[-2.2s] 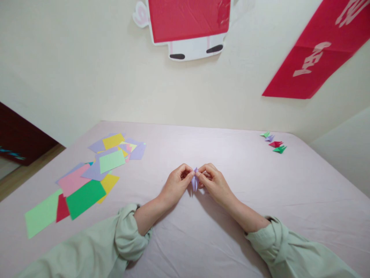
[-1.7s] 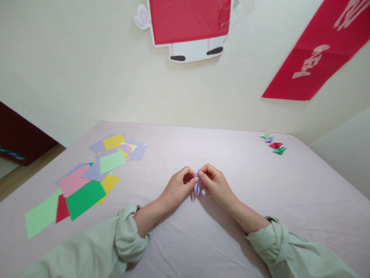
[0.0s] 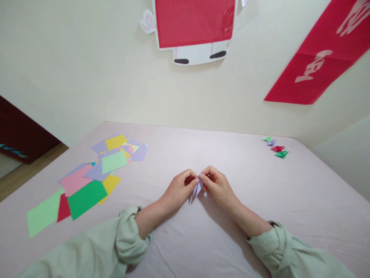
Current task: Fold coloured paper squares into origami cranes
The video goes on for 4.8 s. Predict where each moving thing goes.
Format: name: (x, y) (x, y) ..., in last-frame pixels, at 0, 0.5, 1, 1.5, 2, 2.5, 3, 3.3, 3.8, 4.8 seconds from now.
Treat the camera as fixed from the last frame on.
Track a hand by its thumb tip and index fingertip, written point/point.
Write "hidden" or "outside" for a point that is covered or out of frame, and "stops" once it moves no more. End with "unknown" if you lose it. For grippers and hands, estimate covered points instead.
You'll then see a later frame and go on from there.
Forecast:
purple folded origami paper: (198, 186) (197, 186) (199, 184) (197, 180) (200, 181) (199, 181) (200, 180) (199, 182) (200, 178) (203, 173)
left hand: (200, 180)/(200, 184) (198, 176)/(198, 185) (200, 181)/(198, 177) (196, 176)/(195, 174) (202, 180)/(198, 181) (204, 182)/(198, 187) (203, 179)/(198, 186) (204, 179)/(200, 185) (203, 177)/(202, 187) (202, 176)/(200, 183)
right hand: (199, 174)/(202, 180) (199, 175)/(201, 180) (201, 172)/(204, 179) (199, 175)/(200, 173) (199, 174)/(204, 179) (200, 175)/(203, 180) (204, 170)/(201, 166) (199, 173)/(203, 179) (203, 168)/(203, 180) (207, 166)/(209, 173)

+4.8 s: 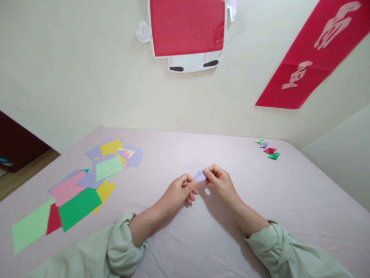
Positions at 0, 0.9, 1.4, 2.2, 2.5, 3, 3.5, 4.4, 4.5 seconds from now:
purple folded origami paper: (199, 177) (192, 182) (194, 186) (200, 179) (195, 183) (190, 178) (192, 180) (193, 184) (195, 183)
left hand: (199, 180)/(196, 188) (193, 178)/(193, 189) (199, 182)/(195, 193) (198, 181)/(195, 190) (195, 180)/(193, 184) (190, 175)/(189, 178) (193, 177)/(190, 180) (192, 180)/(195, 184) (194, 180)/(196, 184)
right hand: (203, 170)/(205, 177) (192, 180)/(196, 186) (195, 178)/(198, 185) (205, 168)/(207, 183) (201, 172)/(201, 187) (195, 179)/(192, 180) (194, 182)/(196, 183) (194, 179)/(198, 184) (194, 179)/(199, 184)

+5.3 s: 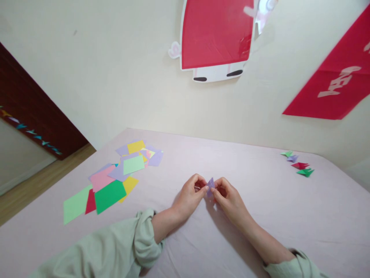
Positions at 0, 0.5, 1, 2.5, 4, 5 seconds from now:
left hand: (208, 188)/(206, 187) (208, 188)/(206, 187) (210, 190)/(209, 188) (209, 187)/(206, 189) (205, 174)/(202, 181) (210, 184)/(203, 189)
right hand: (211, 187)/(214, 192) (213, 187)/(217, 190) (212, 189)/(215, 192) (210, 188)/(211, 195) (208, 191)/(213, 198) (206, 195)/(212, 201)

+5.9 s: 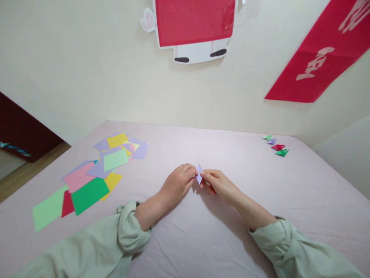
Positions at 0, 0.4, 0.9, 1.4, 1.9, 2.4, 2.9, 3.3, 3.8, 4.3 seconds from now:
purple folded origami paper: (199, 174) (198, 184) (200, 186) (200, 184) (198, 183) (199, 183) (200, 179) stops
left hand: (193, 179)/(199, 179) (195, 184)/(201, 185) (195, 188)/(201, 184) (196, 186)/(199, 184) (198, 180)/(196, 180) (197, 183)/(200, 183) (200, 192)/(203, 186) stops
right hand: (200, 172)/(202, 186) (200, 181)/(204, 193) (209, 187)/(203, 186) (208, 184)/(205, 185) (204, 179)/(205, 184) (204, 178)/(207, 182) (207, 175)/(205, 176) (206, 174)/(205, 175) stops

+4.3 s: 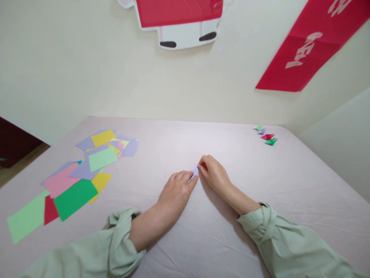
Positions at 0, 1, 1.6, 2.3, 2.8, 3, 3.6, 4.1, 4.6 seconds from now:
purple folded origami paper: (194, 173) (196, 175) (194, 174) (193, 177) (192, 167) (191, 163) (191, 175) (194, 176) (197, 176)
left hand: (193, 185)/(198, 179) (192, 186)/(195, 174) (191, 187)/(192, 176) (193, 184)/(192, 179) (189, 168)/(190, 175) (188, 165)/(190, 172) (190, 172)/(191, 169) (188, 177)/(194, 175) (193, 179)/(196, 176)
right hand: (201, 165)/(200, 167) (205, 177)/(196, 167) (205, 186)/(196, 178) (201, 161)/(196, 155) (201, 160)/(197, 158) (197, 165)/(197, 156) (194, 171)/(189, 159) (195, 169)/(192, 161) (198, 170)/(197, 171)

